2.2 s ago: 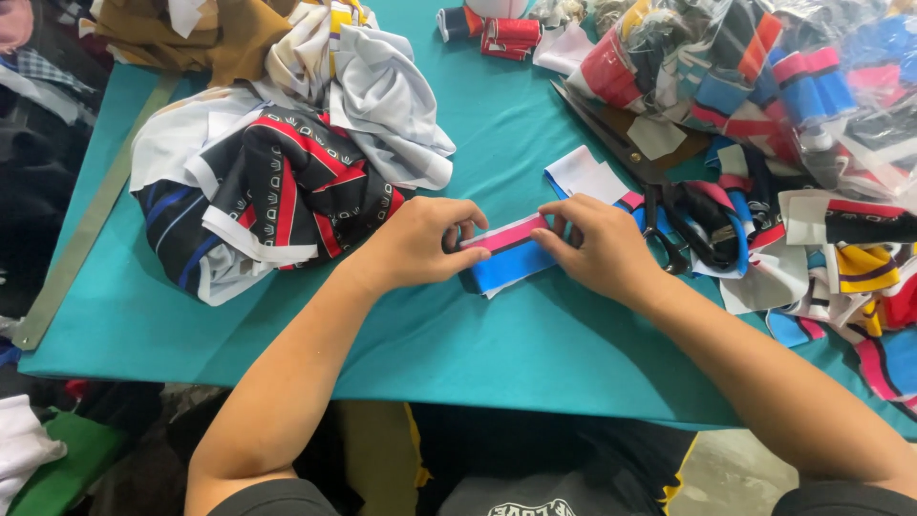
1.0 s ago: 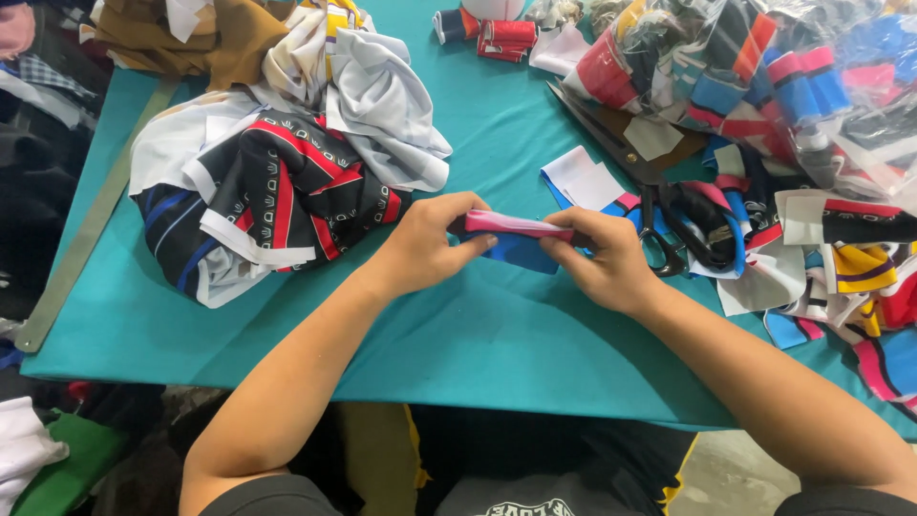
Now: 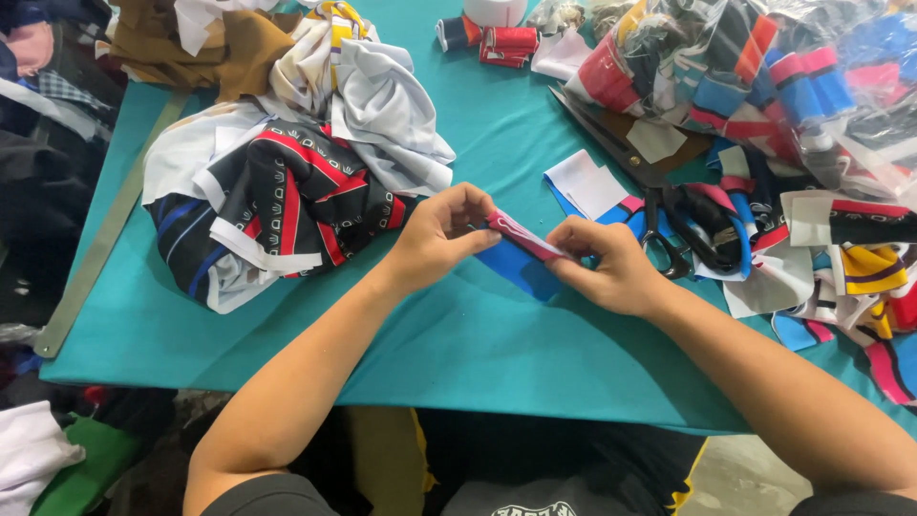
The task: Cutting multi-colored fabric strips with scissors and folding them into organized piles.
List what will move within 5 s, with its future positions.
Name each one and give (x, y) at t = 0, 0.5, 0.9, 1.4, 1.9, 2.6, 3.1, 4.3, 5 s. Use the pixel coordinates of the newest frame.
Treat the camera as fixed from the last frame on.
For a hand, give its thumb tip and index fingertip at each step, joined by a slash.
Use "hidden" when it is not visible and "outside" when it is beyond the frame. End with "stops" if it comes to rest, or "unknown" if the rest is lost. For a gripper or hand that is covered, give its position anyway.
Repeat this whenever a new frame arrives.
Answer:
blue and pink striped fabric strip: (523, 252) (530, 264) (537, 277) (556, 271) (558, 244) (549, 240) (553, 238) (551, 236) (549, 231)
left hand: (501, 237)/(495, 220) (508, 250)/(515, 242) (520, 261)/(528, 259) (557, 251)/(574, 242) (556, 222)/(551, 214) (538, 223)/(535, 213) (533, 218)/(538, 207) (547, 234)/(547, 211) (540, 229)/(539, 211)
right hand: (548, 259)/(545, 251) (538, 270)/(523, 253) (525, 290)/(520, 252) (557, 259)/(545, 254) (560, 213)/(549, 230) (558, 220)/(543, 206) (568, 219)/(555, 206) (551, 226)/(545, 213) (559, 227)/(550, 210)

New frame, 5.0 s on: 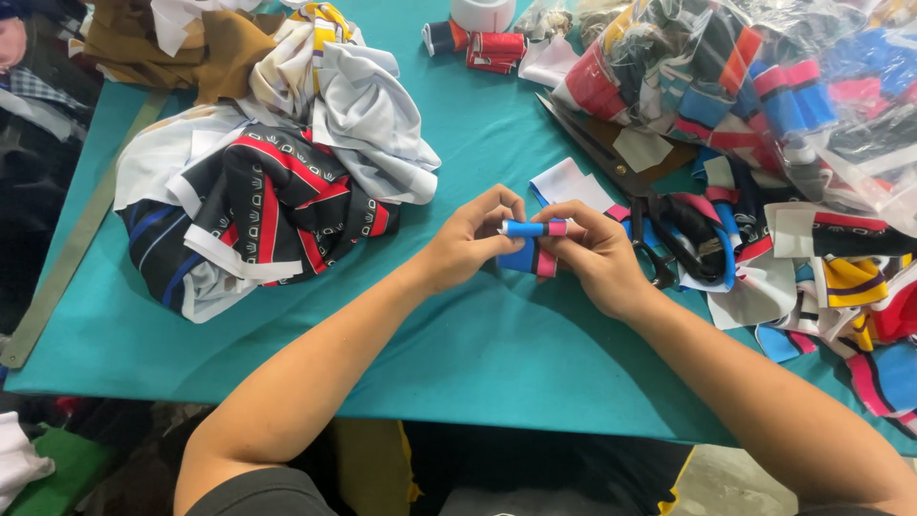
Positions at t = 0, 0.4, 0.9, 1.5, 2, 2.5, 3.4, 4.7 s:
blue and pink striped fabric strip: (533, 241) (528, 243) (533, 227) (528, 228) (533, 228) (527, 244) (524, 240) (568, 210)
left hand: (523, 239)/(523, 221) (525, 241)/(516, 219) (529, 242)/(520, 213) (525, 242)/(523, 219) (524, 242)/(519, 210) (540, 254)/(518, 231) (532, 247)/(501, 248) (579, 309)/(533, 283)
right hand: (543, 237)/(534, 219) (544, 239)/(529, 218) (537, 238)/(533, 224) (538, 239)/(531, 217) (534, 245)/(532, 209) (527, 260)/(528, 236) (528, 252)/(525, 263) (578, 211)/(556, 216)

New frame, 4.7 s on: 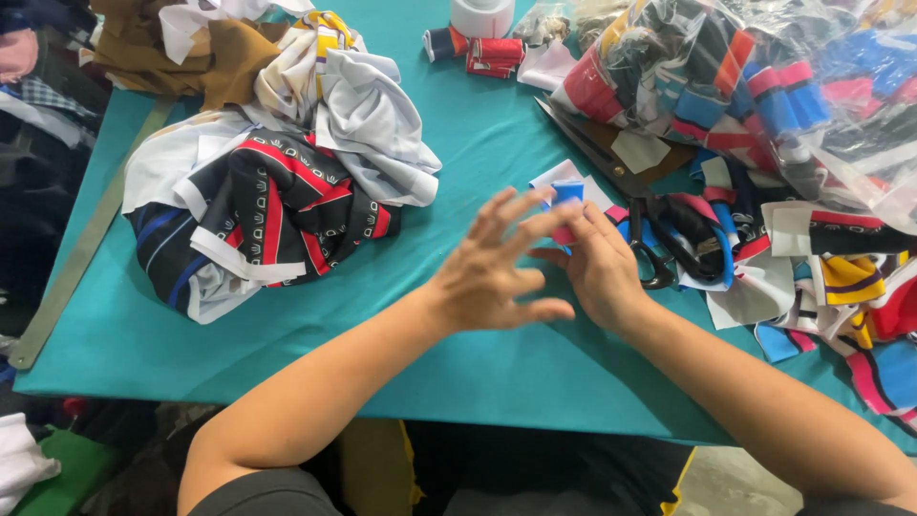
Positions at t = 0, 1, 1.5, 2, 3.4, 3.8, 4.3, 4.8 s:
blue and pink striped fabric strip: (567, 209) (465, 220) (460, 213) (486, 236) (769, 332) (770, 322) (736, 329) (762, 328)
clear plastic bag of fabric rolls: (757, 89) (757, 89) (757, 89) (757, 89) (757, 89) (757, 89) (758, 93) (820, 101)
left hand: (578, 306)/(533, 282) (471, 394)/(521, 297) (465, 382)/(520, 306) (521, 247)/(503, 272) (770, 350)/(760, 325) (904, 273)/outside (844, 162)/(828, 139) (892, 161)/(843, 164)
right hand: (578, 211)/(556, 216) (541, 230)/(480, 213) (382, 257)/(320, 248) (348, 293)/(319, 311) (757, 353)/(754, 326) (773, 347)/(800, 335) (744, 345)/(759, 330) (760, 348)/(798, 335)

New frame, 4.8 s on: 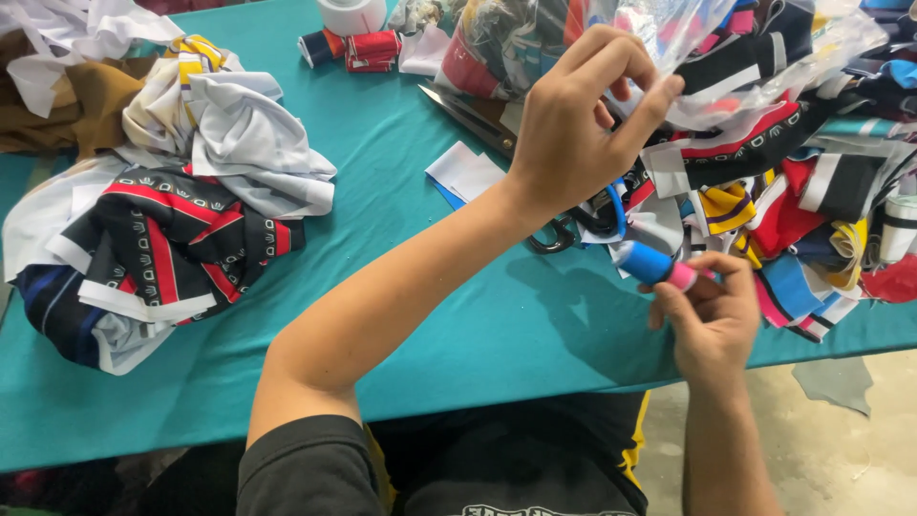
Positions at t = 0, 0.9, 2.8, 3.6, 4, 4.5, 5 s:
blue and pink striped fabric strip: (655, 267) (783, 45) hidden hidden hidden hidden hidden
clear plastic bag of fabric rolls: (630, 40) (626, 59) (626, 59) (648, 51) stops
black stapler: (599, 212) (599, 212) (599, 212) (599, 212) (599, 212) (582, 191) (574, 197)
left hand: (674, 87)/(644, 98) (586, 200)/(574, 192) (581, 194)/(570, 193) (585, 197)/(574, 191) (583, 190)/(571, 186) (573, 180)/(571, 161) (568, 146)/(562, 143)
right hand: (656, 286)/(686, 267) (813, 32)/(823, 5) unknown

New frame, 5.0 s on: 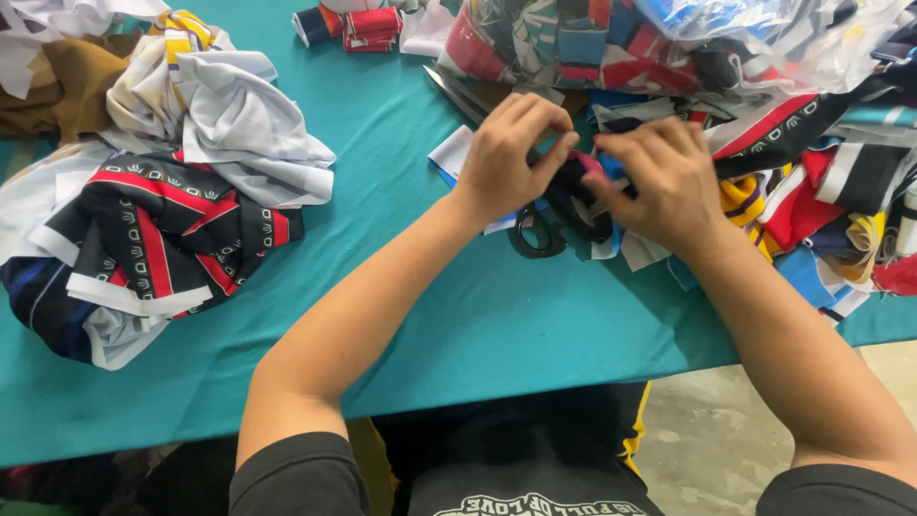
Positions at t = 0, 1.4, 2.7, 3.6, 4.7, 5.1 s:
blue and pink fabric strip with white back: (458, 162) (535, 225) (553, 216) (498, 200) (466, 183) (477, 182)
large black-handled scissors: (487, 118) (529, 127) (514, 135) stops
black stapler: (580, 191) (610, 152) (560, 187) stops
left hand: (576, 138)/(570, 135) (522, 238)/(498, 249) (476, 186)/(449, 198) (443, 145)/(450, 142) (439, 149)/(448, 159) (430, 152)/(453, 133)
right hand: (586, 177)/(598, 145) (580, 184)/(610, 120) (589, 251)/(570, 198) (558, 147)/(504, 117) (476, 212)/(480, 157) (485, 201)/(509, 149)

